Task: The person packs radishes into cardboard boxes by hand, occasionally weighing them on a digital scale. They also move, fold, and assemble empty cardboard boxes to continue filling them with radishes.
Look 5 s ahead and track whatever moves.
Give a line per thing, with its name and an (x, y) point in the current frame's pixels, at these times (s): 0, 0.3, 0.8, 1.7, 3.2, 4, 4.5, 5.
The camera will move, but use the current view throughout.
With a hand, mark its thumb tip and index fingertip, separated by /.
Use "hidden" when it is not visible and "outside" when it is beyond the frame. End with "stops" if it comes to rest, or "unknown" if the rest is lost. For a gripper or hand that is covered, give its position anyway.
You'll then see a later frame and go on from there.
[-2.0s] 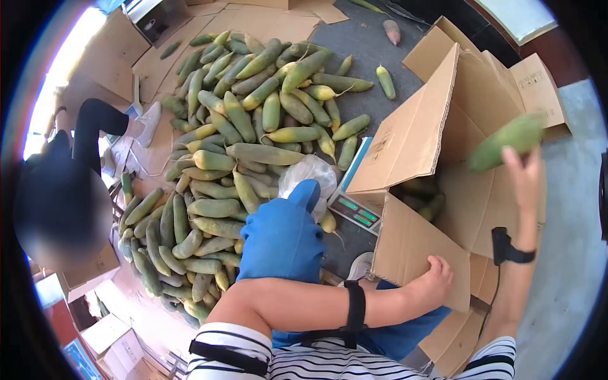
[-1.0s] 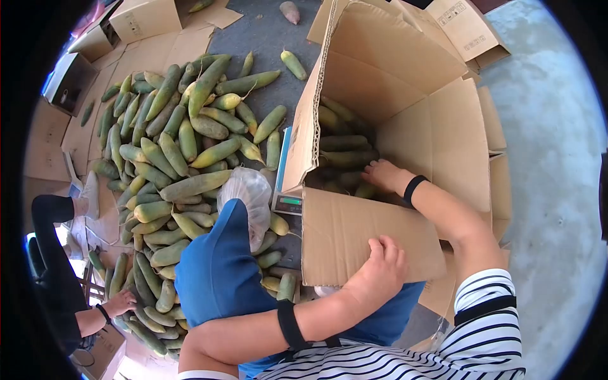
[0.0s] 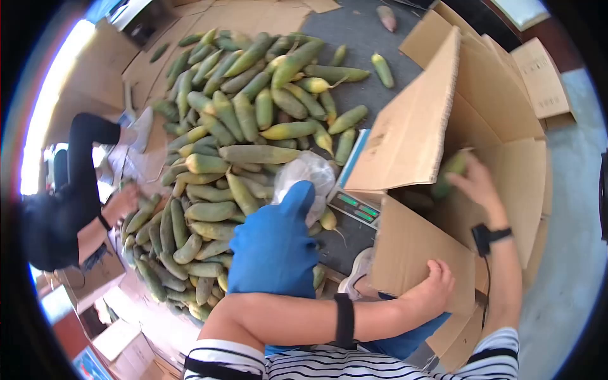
open cardboard box: (451, 180) (441, 176) (437, 180) (463, 171) (463, 171) (481, 184) (483, 310) outside
green radish with a pale tip: (450, 174) (521, 160) (213, 182) stops
left hand: (433, 297)/(441, 276) (438, 294)/(447, 275) (438, 291)/(443, 278) (425, 354)/(437, 348) (453, 327)/(475, 320) (448, 150)/(442, 145) (499, 314)/(496, 316) outside
right hand: (452, 176)/(456, 159) (603, 216)/(577, 129) (151, 74)/(218, 51) (528, 244)/(518, 234) (554, 333)/(537, 331) (525, 226)/(522, 225) (486, 351)/(481, 351) outside

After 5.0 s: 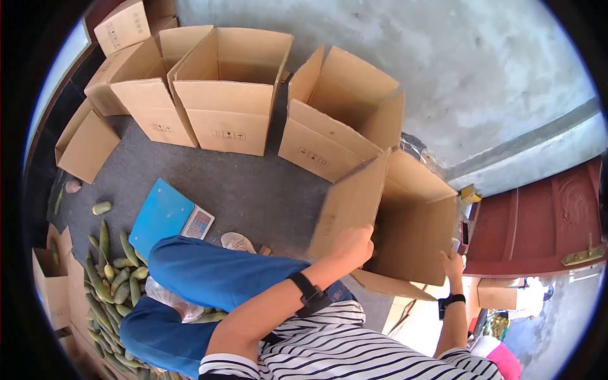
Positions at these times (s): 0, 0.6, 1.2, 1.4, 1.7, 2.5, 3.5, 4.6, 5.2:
open cardboard box: (389, 223) (392, 261) (392, 261) (392, 261) (392, 261) (392, 261) hidden hidden hidden
open cardboard box: (342, 119) (340, 115) (328, 191) (332, 186) (315, 172) (115, 200) (114, 213) stops
left hand: (370, 241)/(364, 239) (255, 273)/(247, 272) (252, 210)/(230, 211) (256, 213)/(254, 219) (208, 203)/(206, 213) (72, 278)/(77, 277) (192, 357)/(167, 350) (177, 360)/(178, 363) (168, 349)/(167, 358)
right hand: (440, 253)/(445, 257) (341, 133)/(345, 121) (381, 179)/(386, 167) (387, 189)/(390, 187) (386, 167)/(383, 162) (129, 141)/(133, 143) (149, 117)/(151, 104) (194, 177)/(195, 160) (185, 182)/(187, 168)

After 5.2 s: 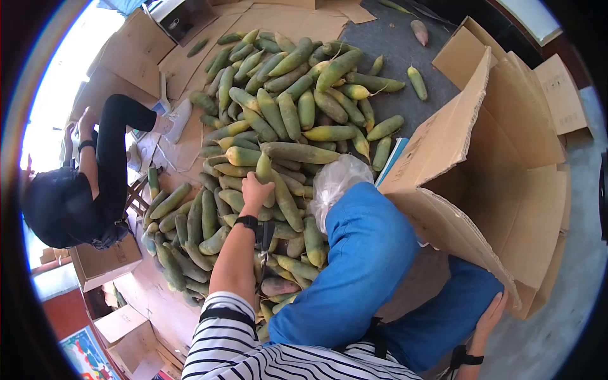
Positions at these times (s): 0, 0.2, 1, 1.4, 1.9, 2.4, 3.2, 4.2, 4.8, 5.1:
green radish with a pale tip: (265, 176) (273, 181) (519, 217) (482, 261) hidden hidden (468, 217) hidden hidden hidden
tapered green radish: (288, 201) (288, 201) (288, 201) (288, 201) (288, 201) (288, 201) (320, 217) hidden hidden hidden
left hand: (272, 184)/(255, 175) (281, 195)/(266, 183) (493, 228)/(498, 199) (483, 242)/(485, 235) (281, 183)/(274, 178) (283, 174)/(269, 169) (235, 236)/(229, 213) (300, 249)/(291, 247) (321, 247)/(304, 245) (305, 247)/(309, 251)
right hand: (500, 295)/(504, 287) (500, 295)/(505, 287) (500, 296)/(504, 289) (494, 299)/(499, 291) (499, 294)/(502, 287) (498, 294)/(503, 285) (487, 304)/(496, 298) (495, 295)/(499, 289) stops

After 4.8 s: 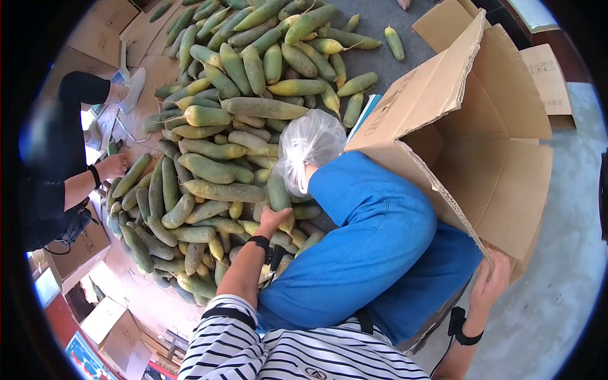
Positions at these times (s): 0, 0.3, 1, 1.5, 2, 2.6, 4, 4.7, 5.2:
open cardboard box: (461, 152) (464, 155) (505, 163) (490, 171) (463, 149) (464, 146) (458, 142) (445, 141) (458, 140)
stout green radish with a yellow tip: (278, 195) (274, 204) (529, 192) (472, 223) hidden hidden hidden hidden hidden
thick green radish: (207, 168) (207, 168) (207, 168) (207, 168) (207, 168) (212, 171) (442, 180) hidden hidden
long grey-green radish: (225, 191) (225, 191) (225, 191) (225, 191) (225, 191) (225, 191) (225, 191) (228, 191) (240, 205)
left hand: (290, 210)/(271, 208) (272, 210)/(276, 214) (506, 197)/(522, 157) (499, 144)/(492, 113) (223, 186)/(226, 171) (210, 179)/(209, 166) (476, 218)/(490, 203) (214, 192)/(213, 172) (223, 227)/(216, 210)
right hand: (486, 261)/(490, 252) (483, 262)/(489, 254) (481, 265)/(487, 258) (477, 269)/(484, 262) (483, 259)/(486, 251) (482, 259)/(487, 251) (474, 266)/(480, 254) (483, 260)/(486, 251) (484, 259)/(487, 250)

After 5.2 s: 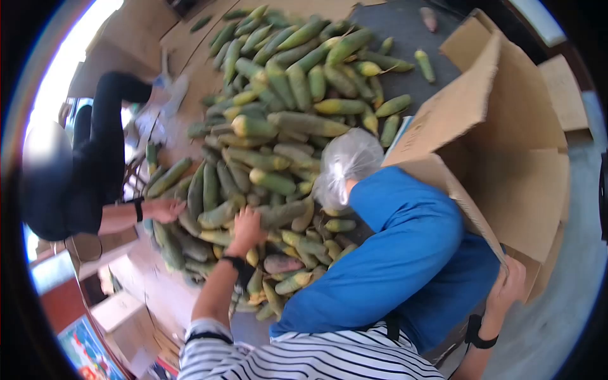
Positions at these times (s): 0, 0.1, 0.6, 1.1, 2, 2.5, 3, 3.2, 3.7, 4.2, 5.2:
open cardboard box: (485, 157) (496, 159) (518, 179) (517, 168) (482, 157) (482, 155) (501, 161) (510, 168) (521, 176) (506, 167) (488, 157)
long grey-green radish: (280, 215) (281, 221) (418, 153) hidden hidden hidden (458, 163) (458, 163) (458, 163) hidden hidden
long grey-green radish: (309, 124) (309, 124) (309, 124) (309, 124) (309, 124) (318, 135) (312, 181) (362, 156) (523, 218) hidden hidden
green radish with a yellow end and thin root: (255, 128) (255, 128) (255, 128) (255, 128) (255, 128) (255, 128) (255, 128) (255, 128) (255, 128) (255, 128) (266, 124)
left hand: (263, 233)/(258, 216) (273, 246)/(260, 225) (414, 232)/(445, 175) (524, 207)/(543, 184) (283, 133)/(285, 112) (289, 147)/(288, 135) (300, 209)/(297, 209) (333, 236)/(313, 201) (501, 186)/(512, 149) (309, 229)/(302, 221) (280, 133)/(273, 142)
right hand: (507, 266)/(511, 257) (506, 266)/(511, 258) (497, 271)/(506, 263) (500, 274)/(506, 264) (501, 268)/(506, 261) (504, 267)/(508, 258) (502, 269)/(510, 257) (499, 273)/(508, 262) (498, 273)/(508, 268) (495, 273)/(503, 265) (500, 265)/(507, 257)

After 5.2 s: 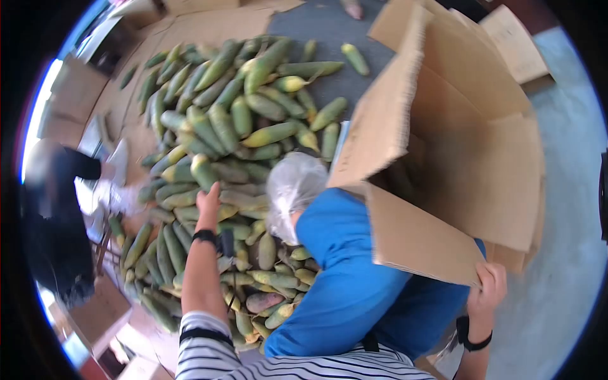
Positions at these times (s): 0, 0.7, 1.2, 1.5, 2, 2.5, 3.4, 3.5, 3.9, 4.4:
open cardboard box: (437, 157) (473, 162) (451, 165) (434, 161) (425, 157) (460, 171) (473, 172) (469, 169) (443, 164) (424, 155)
green radish with a yellow end and thin root: (204, 174) (379, 197) (430, 159) stops
curved green radish: (204, 215) (204, 215) (204, 215) (204, 215) (197, 215) (215, 250) (425, 164) (419, 180) (419, 180) hidden
left hand: (218, 181)/(214, 191) (415, 302)/(414, 241) (261, 249)/(253, 245) (225, 229)/(220, 220) (219, 216)/(219, 210) (224, 272)/(203, 252) (453, 234)/(437, 184) (380, 216)/(362, 171) (251, 260)/(242, 254) (244, 208)/(244, 192)

